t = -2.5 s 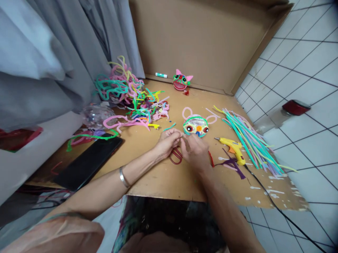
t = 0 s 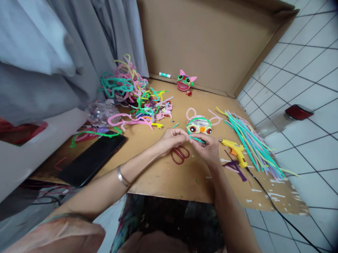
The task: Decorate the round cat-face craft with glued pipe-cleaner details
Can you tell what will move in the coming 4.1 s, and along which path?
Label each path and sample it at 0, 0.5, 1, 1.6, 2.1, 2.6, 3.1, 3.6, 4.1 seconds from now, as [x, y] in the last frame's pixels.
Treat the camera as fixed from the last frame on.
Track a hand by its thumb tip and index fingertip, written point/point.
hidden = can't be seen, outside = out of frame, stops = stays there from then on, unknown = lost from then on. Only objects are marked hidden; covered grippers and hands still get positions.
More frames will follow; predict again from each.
teal-green pipe cleaner: [196, 139] [194, 137] [189, 141] [193, 140] [194, 140] [193, 138] [189, 142] [193, 139] [193, 139]

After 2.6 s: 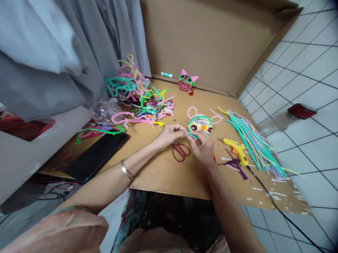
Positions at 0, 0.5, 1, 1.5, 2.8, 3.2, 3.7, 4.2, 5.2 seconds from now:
right hand: [189, 138]/[187, 137] [186, 139]/[186, 141] [190, 138]/[189, 138] [191, 138]/[187, 137] [189, 138]/[187, 139] [187, 140]/[184, 140] [189, 139]/[186, 139] [188, 139]/[186, 138] [191, 137]/[190, 128]

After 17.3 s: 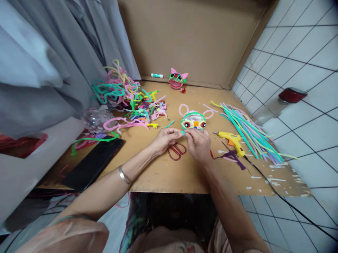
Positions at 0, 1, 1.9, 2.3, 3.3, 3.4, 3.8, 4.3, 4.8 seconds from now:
right hand: [187, 133]/[183, 135] [181, 137]/[181, 138] [183, 136]/[180, 133] [188, 132]/[186, 132] [181, 136]/[183, 138] [182, 135]/[183, 136] [183, 136]/[180, 134] [187, 132]/[186, 133] [182, 136]/[181, 136]

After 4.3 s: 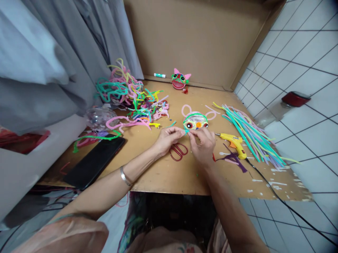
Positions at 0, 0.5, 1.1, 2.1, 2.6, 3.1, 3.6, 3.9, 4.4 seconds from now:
right hand: [190, 133]/[188, 134] [184, 137]/[184, 136] [186, 137]/[185, 136] [187, 136]/[185, 137] [183, 138]/[185, 138] [185, 137]/[186, 137] [188, 137]/[185, 137] [189, 136]/[185, 138] [191, 135]/[187, 136]

